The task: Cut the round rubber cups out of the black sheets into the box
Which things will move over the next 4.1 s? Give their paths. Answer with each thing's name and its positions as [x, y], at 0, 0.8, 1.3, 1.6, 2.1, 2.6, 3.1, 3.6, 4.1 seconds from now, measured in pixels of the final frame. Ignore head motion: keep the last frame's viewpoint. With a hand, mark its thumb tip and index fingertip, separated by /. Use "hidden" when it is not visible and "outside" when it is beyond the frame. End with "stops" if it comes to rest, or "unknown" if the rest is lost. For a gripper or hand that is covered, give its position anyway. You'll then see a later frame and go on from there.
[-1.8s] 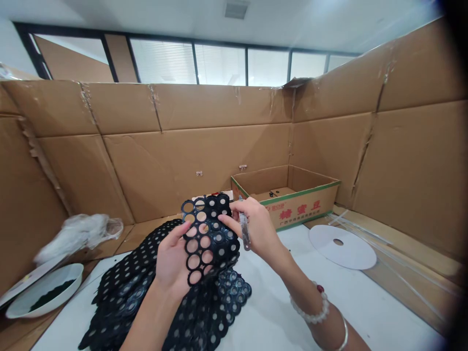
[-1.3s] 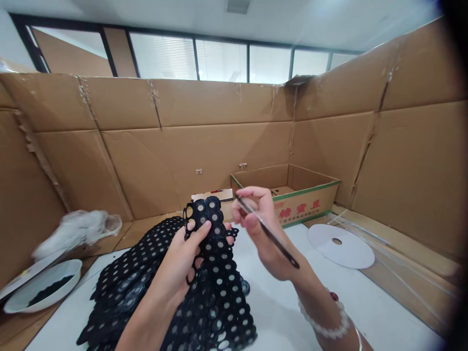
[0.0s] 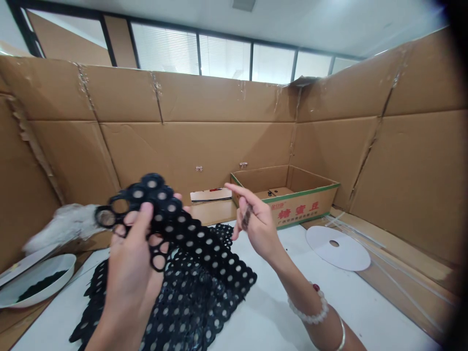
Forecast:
black perforated rubber sheet: [179, 229] [269, 218] [261, 263] [237, 256] [226, 261] [219, 250] [224, 262] [231, 261] [206, 230]
metal tweezers: [246, 216] [301, 205] [289, 225] [273, 206] [245, 237] [235, 243] [239, 248] [269, 197] [278, 184]
right hand: [236, 199]/[222, 197] [269, 200]/[273, 206] [260, 228]/[263, 235] [265, 203]/[247, 173] [218, 234]/[224, 234] [215, 231]/[217, 236] [220, 223]/[220, 227] [251, 192]/[249, 199] [269, 177]/[269, 186]

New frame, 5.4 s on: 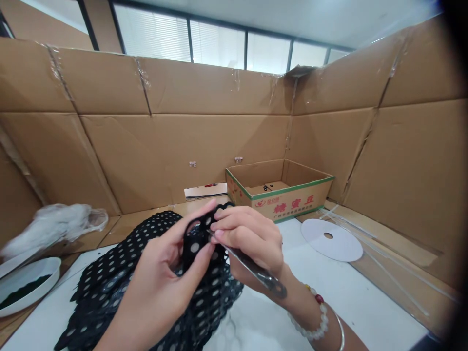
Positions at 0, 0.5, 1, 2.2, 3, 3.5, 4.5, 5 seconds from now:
black perforated rubber sheet: [208, 253] [227, 258] [194, 230] [209, 224] [222, 272] [217, 234] [221, 243] [209, 226]
metal tweezers: [247, 262] [253, 233] hidden [234, 264] [216, 240] [315, 176] [280, 274] [229, 262]
left hand: [217, 241]/[211, 203] [233, 232]/[227, 210] [198, 220]/[197, 216] [207, 238]/[196, 200] [214, 224]/[181, 195] [209, 217]/[196, 199] [231, 234]/[221, 225] [225, 242]/[208, 215]
right hand: [222, 237]/[220, 255] [236, 216]/[232, 223] unknown

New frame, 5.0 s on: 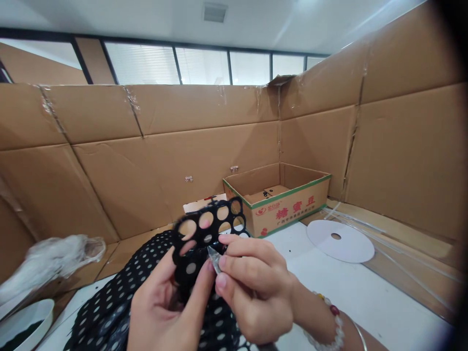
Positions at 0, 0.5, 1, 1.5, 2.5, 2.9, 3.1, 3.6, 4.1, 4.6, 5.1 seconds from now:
black perforated rubber sheet: [206, 249] [219, 273] [222, 258] [206, 259] [210, 253] [231, 277] [217, 276] [191, 263] [192, 279] [211, 281] [202, 271]
metal tweezers: [230, 288] [242, 273] [329, 181] [265, 261] [245, 277] [262, 218] [293, 179] [249, 254] [228, 275] [227, 263] [286, 177]
small black rubber cup: hidden hidden hidden hidden hidden [226, 230] [270, 174] hidden hidden hidden hidden
left hand: [224, 264]/[205, 235] [219, 243]/[199, 218] [218, 241]/[202, 212] [199, 249]/[179, 211] [224, 252]/[177, 214] [223, 254]/[197, 218] [209, 246]/[186, 211] [196, 240]/[162, 207] [196, 245]/[154, 205] [214, 245]/[178, 208] [210, 239]/[178, 208]
right hand: [228, 271]/[230, 299] [220, 247]/[218, 256] [293, 174]/[288, 177] [229, 249]/[223, 251] [221, 256]/[218, 262] [245, 218]/[244, 223] [279, 177]/[276, 179] [217, 252]/[212, 255] [215, 266]/[207, 279] [219, 247]/[212, 257] [275, 176]/[276, 180]

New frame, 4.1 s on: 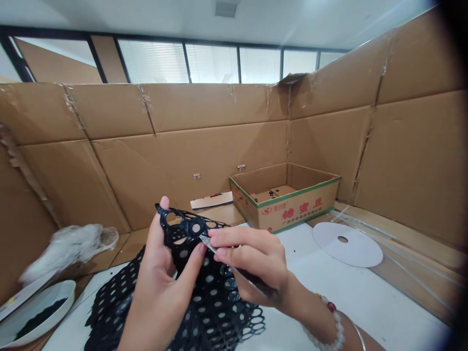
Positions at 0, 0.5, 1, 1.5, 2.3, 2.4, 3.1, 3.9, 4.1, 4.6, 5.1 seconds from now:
black perforated rubber sheet: [205, 268] [221, 271] [212, 262] [210, 253] [215, 261] [214, 257] [206, 255] [204, 264] [203, 262] [212, 256] [196, 252]
metal tweezers: [238, 266] [236, 256] [294, 178] [262, 262] [236, 289] [239, 273] [291, 176] [241, 265] [235, 270] [238, 238] [323, 183]
left hand: [208, 238]/[168, 199] [223, 239]/[189, 203] [220, 233]/[189, 203] [208, 252]/[169, 206] [225, 249]/[175, 208] [225, 245]/[178, 207] [199, 234]/[166, 205] [208, 237]/[171, 205] [213, 237]/[162, 203] [218, 237]/[168, 201] [212, 247]/[175, 206]
right hand: [226, 258]/[219, 269] [229, 241]/[222, 250] [283, 176]/[284, 180] [233, 259]/[228, 265] [221, 260]/[215, 271] [224, 254]/[219, 263] [287, 178]/[283, 178] [218, 260]/[219, 264] [216, 258]/[214, 265] [218, 235]/[219, 240] [298, 177]/[293, 178]

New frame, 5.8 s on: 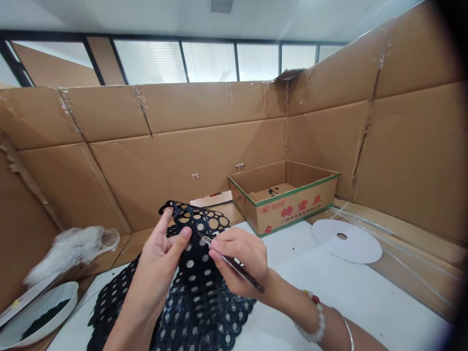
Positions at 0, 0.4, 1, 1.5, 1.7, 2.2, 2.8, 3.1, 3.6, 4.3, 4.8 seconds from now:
black perforated rubber sheet: [199, 253] [199, 251] [193, 242] [199, 240] [203, 247] [198, 247] [219, 260] [212, 262] [204, 255] [217, 256] [222, 255]
metal tweezers: [233, 263] [240, 273] [228, 277] [232, 252] [229, 243] [309, 179] [246, 242] [246, 262] [238, 275] [249, 245] [303, 179]
left hand: [199, 231]/[175, 205] [206, 238]/[177, 205] unknown
right hand: [213, 256]/[211, 255] [221, 260]/[216, 261] [212, 253]/[214, 267] [216, 236]/[220, 246] [215, 232]/[214, 235] [283, 171]/[288, 177] [219, 242]/[224, 239] [217, 256]/[222, 261] [214, 258]/[217, 267] [221, 241]/[222, 244] [281, 178]/[287, 181]

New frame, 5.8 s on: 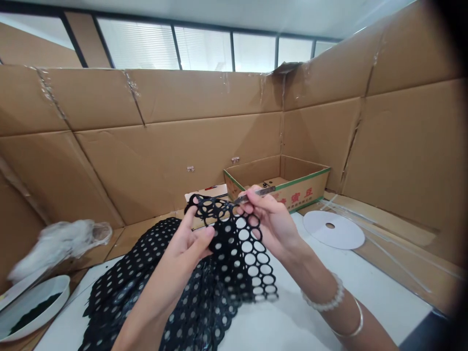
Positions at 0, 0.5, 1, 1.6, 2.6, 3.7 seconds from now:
black perforated rubber sheet: [235, 242] [252, 234] [248, 220] [231, 250] [218, 233] [216, 229]
metal tweezers: [254, 195] [276, 182] [272, 186] [252, 234] [244, 259] [264, 175]
left hand: [213, 224]/[197, 203] [216, 221]/[210, 215] [240, 233]/[235, 221] [222, 229]/[211, 206] [231, 242]/[208, 207] [200, 220]/[207, 210]
right hand: [245, 189]/[250, 200] [270, 172]/[269, 183] [269, 179]/[267, 191] [230, 233]/[233, 236] [228, 236]/[224, 254] [251, 181]/[250, 183]

